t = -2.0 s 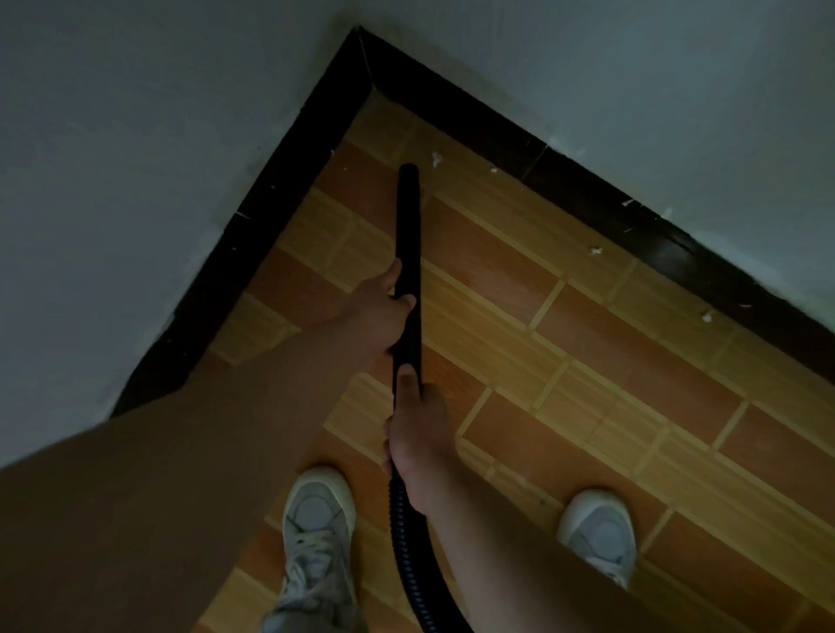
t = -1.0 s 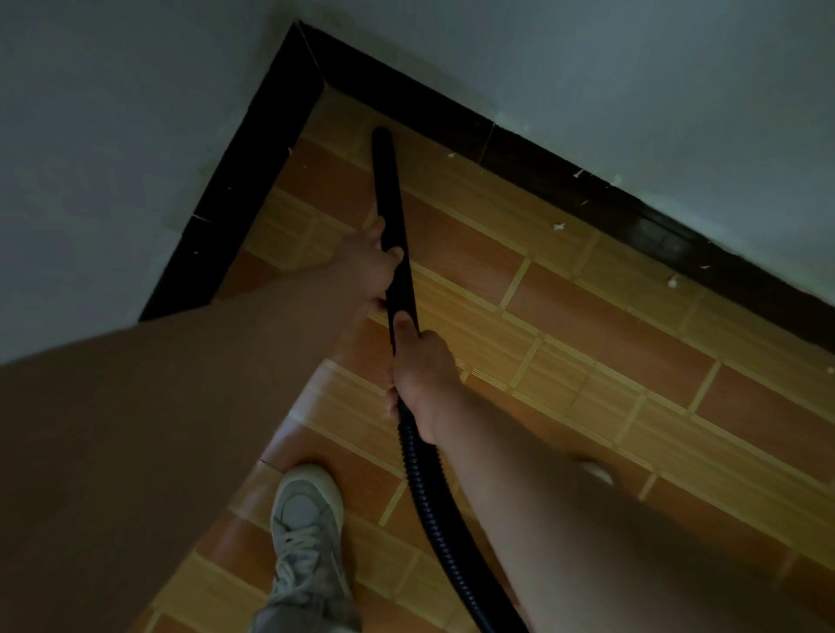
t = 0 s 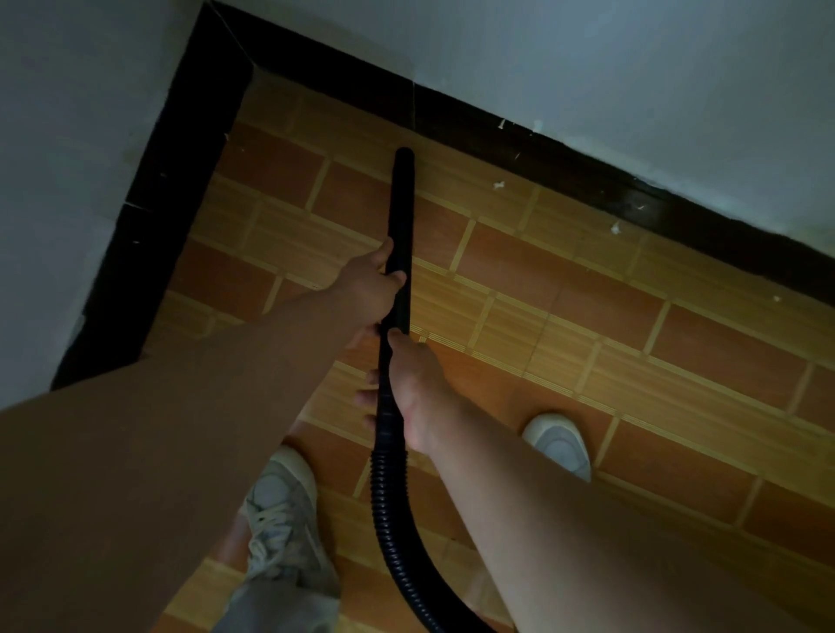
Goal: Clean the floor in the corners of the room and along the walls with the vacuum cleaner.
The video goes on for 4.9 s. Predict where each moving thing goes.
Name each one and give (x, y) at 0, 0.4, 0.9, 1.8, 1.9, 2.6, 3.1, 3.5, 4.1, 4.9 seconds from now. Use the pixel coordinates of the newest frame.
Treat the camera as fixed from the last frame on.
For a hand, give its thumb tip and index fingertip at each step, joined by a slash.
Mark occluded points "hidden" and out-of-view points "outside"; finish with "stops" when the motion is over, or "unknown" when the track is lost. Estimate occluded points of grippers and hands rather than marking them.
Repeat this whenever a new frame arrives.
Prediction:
black vacuum hose with nozzle: (397, 311) (437, 332) (475, 342) (391, 309) (400, 324) (528, 380) (567, 381) (566, 386) (715, 418) (711, 416)
left hand: (406, 274)/(390, 237) (444, 303)/(433, 264) (485, 311)/(472, 271) (398, 278)/(385, 241) (411, 294)/(402, 254) (551, 351)/(550, 308) (592, 351)/(587, 307) (594, 358)/(591, 314) (686, 469)/(664, 500) (699, 462)/(684, 487)
right hand: (392, 331)/(371, 348) (429, 352)/(396, 376) (473, 358)/(427, 375) (389, 326)/(353, 354) (398, 340)/(355, 364) (526, 392)/(474, 393) (567, 391)/(512, 394) (557, 394)/(513, 399) (696, 423)/(612, 436) (704, 395)/(683, 400)

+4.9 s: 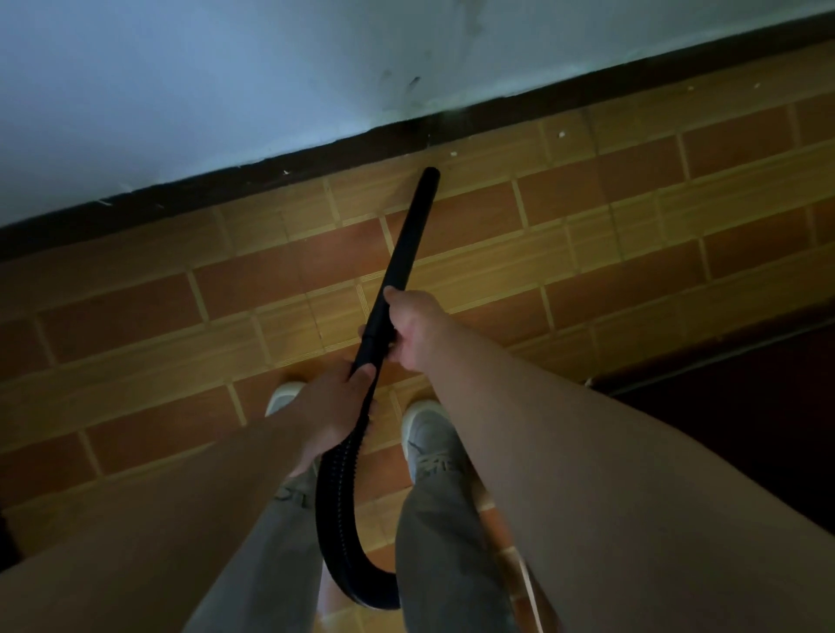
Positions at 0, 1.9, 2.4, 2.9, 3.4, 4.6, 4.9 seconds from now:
black vacuum hose with nozzle: (382, 311) (418, 251) (491, 217) (478, 205) (461, 193) (621, 169) (643, 167)
left hand: (368, 359)/(378, 380) (395, 277)/(401, 294) (474, 245)/(475, 263) (449, 221)/(424, 243) (427, 209)/(428, 231) (619, 185)/(619, 202) (644, 178)/(637, 195)
right hand: (385, 292)/(380, 305) (428, 238)/(423, 245) (497, 201)/(484, 218) unknown

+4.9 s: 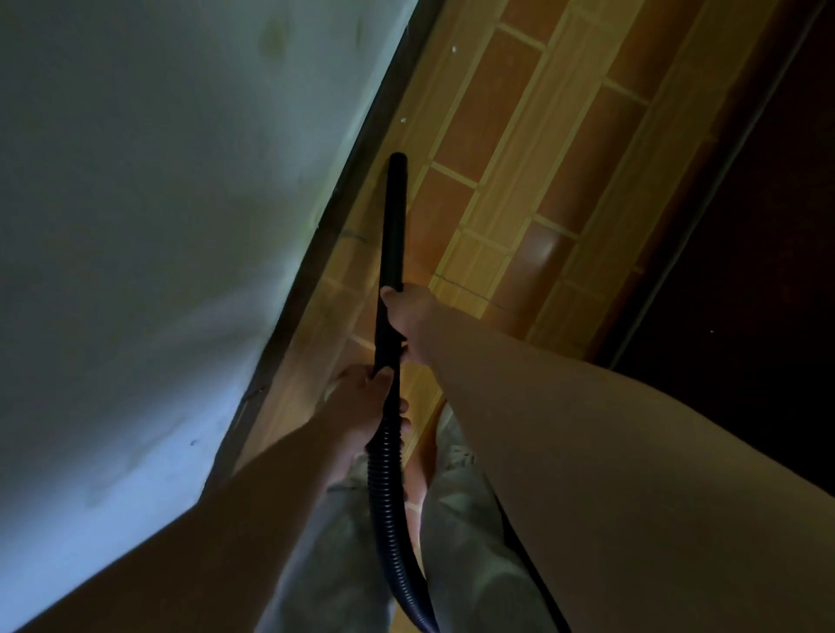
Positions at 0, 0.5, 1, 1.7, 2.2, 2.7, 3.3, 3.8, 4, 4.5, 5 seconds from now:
black vacuum hose with nozzle: (388, 333) (393, 307) (420, 271) (439, 223) (444, 190) (465, 144) (501, 112) (534, 64) (539, 14) outside outside
left hand: (387, 369)/(398, 376) (398, 340)/(410, 351) (425, 300)/(437, 310) (443, 249)/(454, 260) (448, 211)/(459, 220) (468, 159)/(480, 172) (511, 119)/(513, 140) (548, 74)/(549, 91) (555, 16)/(556, 41) outside outside
right hand: (388, 294)/(382, 306) (392, 265)/(381, 275) (416, 235)/(406, 243) (444, 184)/(432, 193) (443, 148)/(432, 164) (465, 104)/(455, 126) (496, 86)/(485, 97) (531, 29)/(520, 38) outside outside outside

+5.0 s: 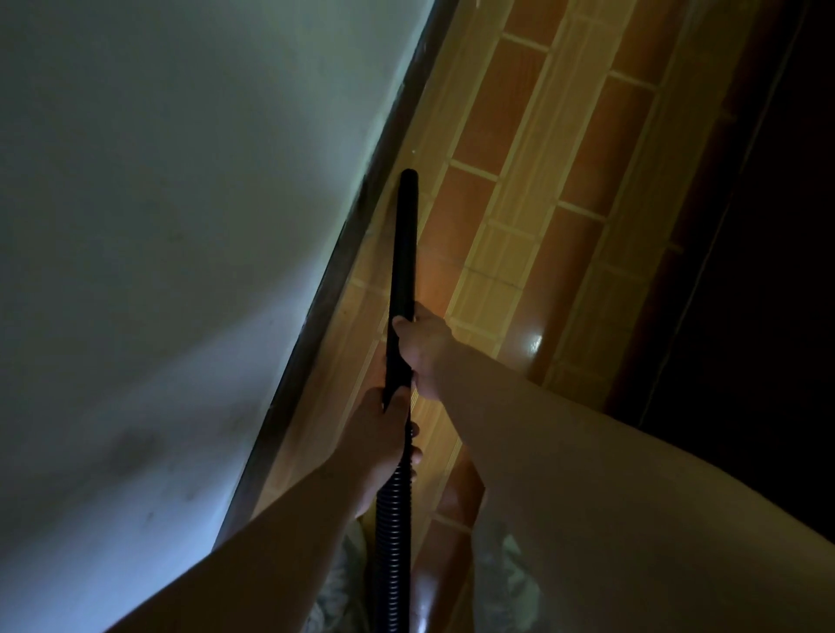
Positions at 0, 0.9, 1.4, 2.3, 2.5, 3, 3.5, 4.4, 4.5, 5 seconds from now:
black vacuum hose with nozzle: (398, 362) (462, 280) (472, 259) (447, 247) (445, 262) (438, 288) (402, 328) (374, 358) (379, 355) (426, 430)
left hand: (408, 385)/(417, 399) (478, 296)/(483, 309) (485, 281)/(490, 277) (457, 274)/(461, 273) (451, 286)/(458, 289) (431, 313)/(439, 323) (396, 366)/(405, 375) (370, 399)/(384, 410) (370, 408)/(383, 414) (417, 494)/(420, 487)
right hand: (397, 322)/(389, 313) (457, 244)/(446, 233) (466, 220)/(457, 207) (450, 205)/(444, 188) (448, 220)/(444, 203) (440, 252)/(438, 244) (409, 292)/(410, 283) (433, 415)/(440, 399) (425, 441)/(438, 427) (476, 598)/(485, 557)

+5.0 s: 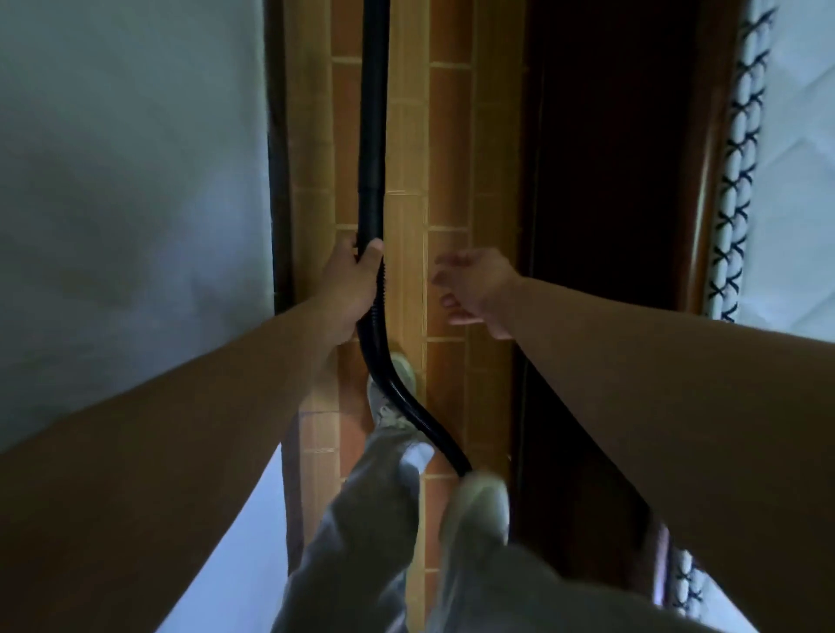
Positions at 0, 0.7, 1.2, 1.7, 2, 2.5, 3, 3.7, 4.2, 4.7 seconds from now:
black vacuum hose with nozzle: (370, 202) (418, 317) (434, 427) (461, 508) (465, 544) (469, 585) (473, 597) (442, 583) (430, 558) (416, 530)
red and black vacuum cleaner body: hidden (518, 629) (518, 629) (518, 629) (518, 629) (518, 629) (518, 609) (478, 616) (450, 555) (444, 520)
left hand: (379, 238)/(383, 247) (434, 348)/(436, 351) (450, 442)/(452, 448) (481, 535)/(470, 521) (489, 579)/(477, 563) (495, 625)/(481, 601) outside/(483, 609) (467, 618)/(452, 589) unknown
right hand: (433, 280)/(435, 270) (436, 399)/(448, 376) (456, 519)/(451, 507) (479, 609)/(486, 579) outside/(497, 629) outside outside outside outside outside/(470, 606)

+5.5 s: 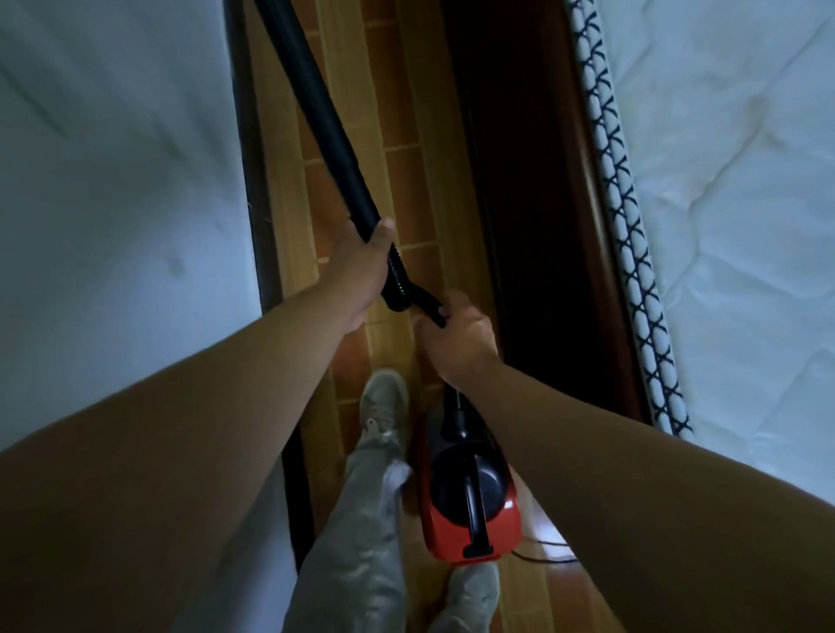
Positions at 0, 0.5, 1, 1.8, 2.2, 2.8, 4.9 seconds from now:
black vacuum hose with nozzle: (355, 193) (323, 43) (292, 23) outside outside outside outside
left hand: (386, 218)/(381, 223) (351, 72)/(353, 96) (317, 30)/(329, 70) outside outside outside outside
right hand: (418, 313)/(437, 299) (340, 144)/(352, 156) (330, 59)/(355, 64) outside outside outside outside

